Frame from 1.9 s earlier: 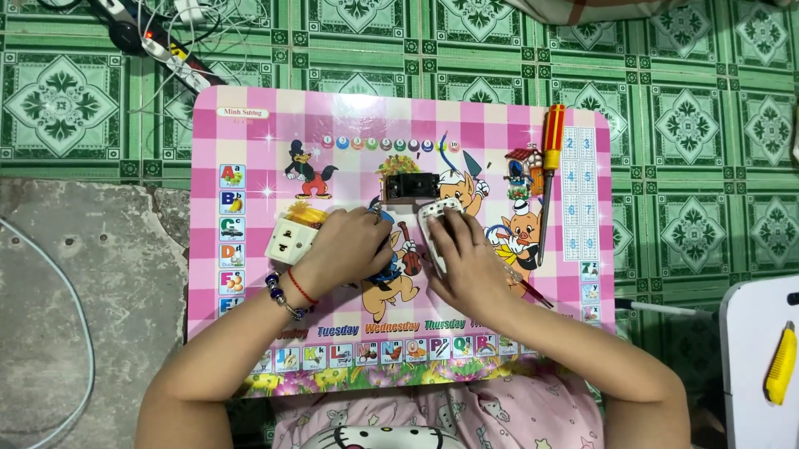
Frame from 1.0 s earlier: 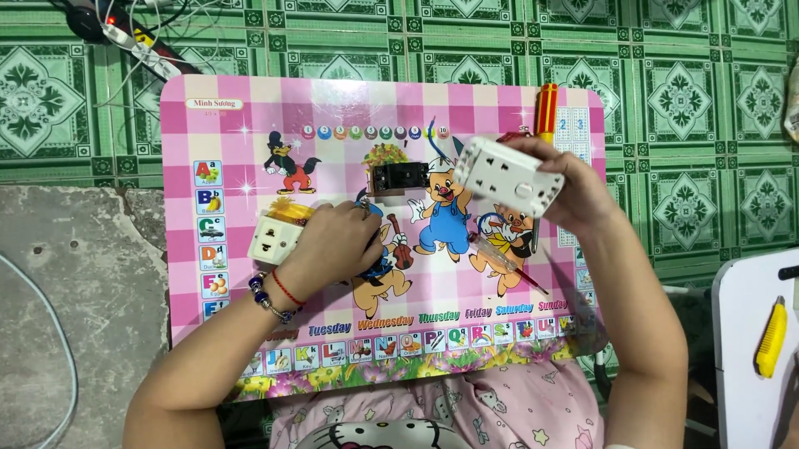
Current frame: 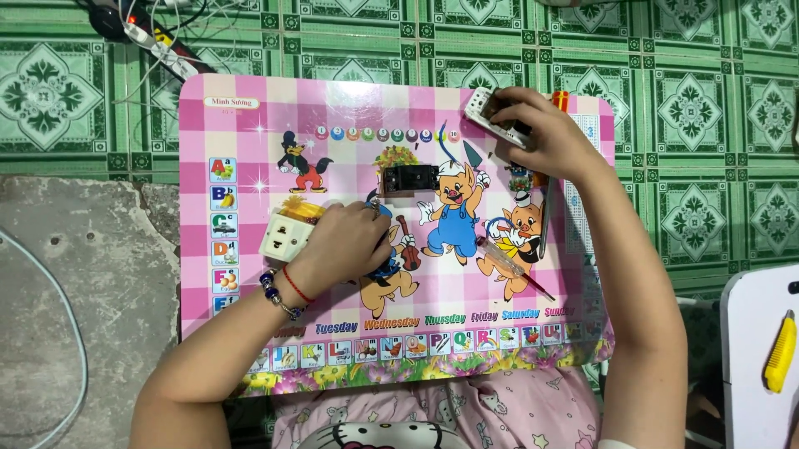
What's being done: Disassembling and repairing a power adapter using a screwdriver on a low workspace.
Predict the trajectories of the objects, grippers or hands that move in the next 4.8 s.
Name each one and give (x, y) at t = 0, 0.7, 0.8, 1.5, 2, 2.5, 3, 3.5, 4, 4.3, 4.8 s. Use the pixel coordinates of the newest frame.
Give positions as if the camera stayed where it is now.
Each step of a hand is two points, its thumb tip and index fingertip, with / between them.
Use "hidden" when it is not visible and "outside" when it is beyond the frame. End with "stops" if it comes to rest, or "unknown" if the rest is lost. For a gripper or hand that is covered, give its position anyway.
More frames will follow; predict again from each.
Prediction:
black plastic electrical module: (411, 178) (411, 178) (411, 178) (454, 253) (450, 254) (448, 254) (445, 253) (446, 252) (445, 246) (448, 246) (452, 254)
cream outlet with blue wires: (287, 237) (287, 237) (287, 237) (297, 244) (304, 244) stops
left hand: (387, 239)/(380, 226) (387, 241)/(380, 228) (386, 239)/(380, 227) (400, 264)/(405, 253) (408, 261)/(406, 256) (406, 258)/(404, 253) (408, 257)/(405, 253) (403, 256)/(403, 252) (406, 256)/(403, 253) (406, 258)/(402, 255) (401, 286)/(390, 285)
right hand: (504, 146)/(495, 121) (507, 150)/(496, 143) (466, 169)/(461, 139) (476, 265)/(463, 235) (467, 262)/(454, 234) (465, 262)/(454, 235) (465, 258)/(451, 234) (462, 260)/(450, 247) (457, 260)/(453, 243) (440, 275)/(448, 230) (466, 258)/(450, 237)

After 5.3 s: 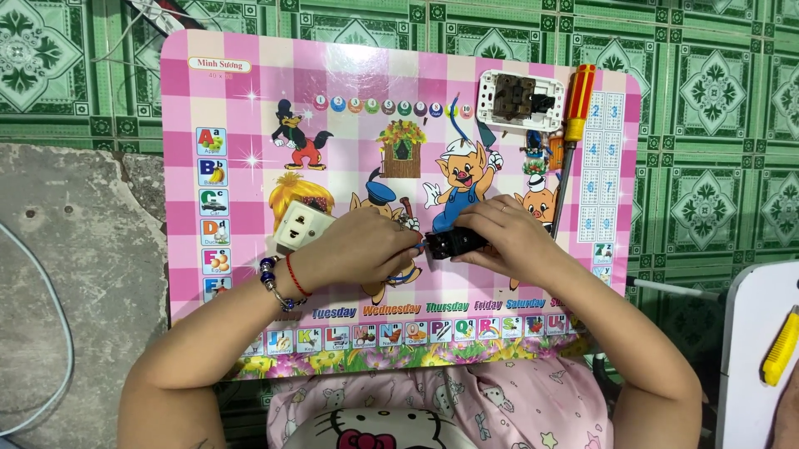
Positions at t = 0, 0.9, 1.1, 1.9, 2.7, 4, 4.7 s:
cream outlet with blue wires: (302, 228) (301, 233) (301, 233) (301, 235) (302, 238) (301, 243) (302, 245)
left hand: (411, 251)/(405, 251) (411, 247)/(409, 242) (411, 248)/(408, 243) (410, 245)/(412, 239) (412, 251)/(409, 248) (417, 246)/(418, 238) (415, 255)/(419, 249)

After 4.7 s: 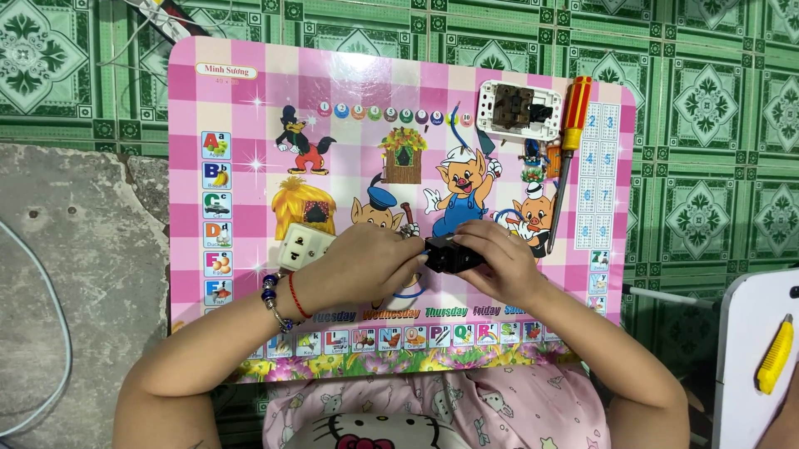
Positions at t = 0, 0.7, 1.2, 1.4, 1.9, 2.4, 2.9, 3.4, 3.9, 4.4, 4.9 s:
left hand: (415, 259)/(419, 254) (421, 271)/(421, 270) (422, 274)/(424, 269) (424, 266)/(424, 262) (414, 250)/(419, 242) (415, 254)/(417, 248) (414, 254)/(419, 247) (417, 252)/(423, 243) (417, 259)/(424, 250) (417, 262)/(423, 258) (415, 272)/(422, 262)
right hand: (451, 262)/(454, 235) (435, 279)/(432, 257) (436, 273)/(434, 268) (449, 260)/(446, 251) (464, 253)/(458, 222) (459, 266)/(450, 237) (452, 266)/(451, 240) (449, 270)/(454, 243) (455, 270)/(456, 246) stops

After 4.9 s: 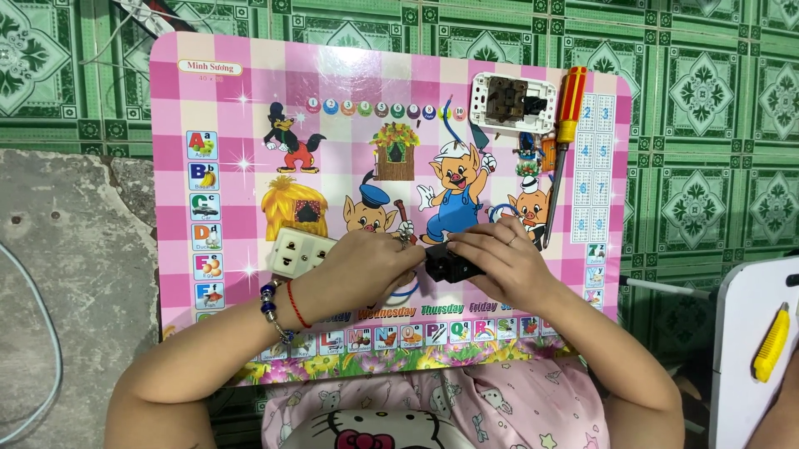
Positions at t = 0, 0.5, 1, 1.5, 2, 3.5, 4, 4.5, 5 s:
black plastic electrical module: (453, 263) (452, 265) (463, 247) (455, 259) (454, 264) (454, 269) (458, 267) (457, 248) (446, 231)
left hand: (411, 267)/(418, 257) (413, 257)/(413, 249) (415, 250)/(416, 243) (419, 264)/(419, 261) (417, 261)/(418, 258) (425, 260)/(417, 260) (427, 260)/(416, 259) (421, 266)/(415, 264) (419, 271)/(422, 268)
right hand: (457, 268)/(449, 242) (454, 273)/(450, 243) (460, 260)/(462, 229) (460, 268)/(455, 240) (458, 274)/(451, 245) (457, 286)/(451, 251) (461, 283)/(457, 247) (459, 258)/(454, 233) (458, 244)/(441, 220)

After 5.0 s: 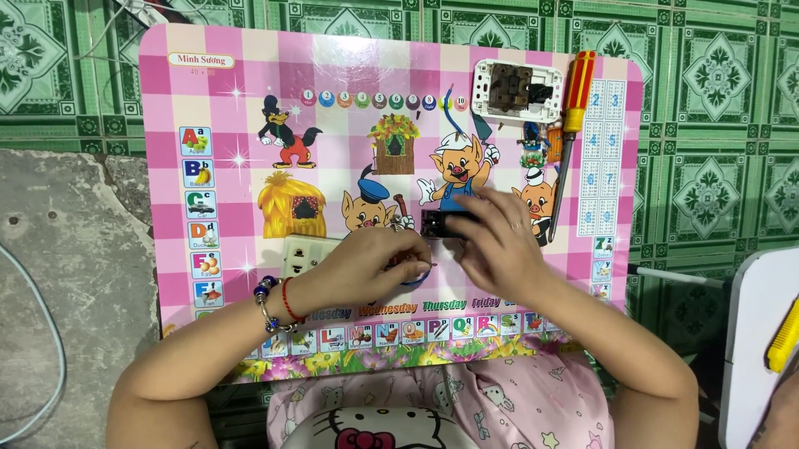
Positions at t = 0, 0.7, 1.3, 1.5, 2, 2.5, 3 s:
black plastic electrical module: (448, 224) (452, 222) (452, 221) (459, 229) (461, 249) (460, 255) (460, 259)
right hand: (461, 237)/(443, 213) (441, 265)/(440, 273) (453, 232)/(452, 195) (462, 241)/(457, 208) (469, 254)/(460, 228) (468, 265)/(459, 235) (465, 264)/(457, 241)

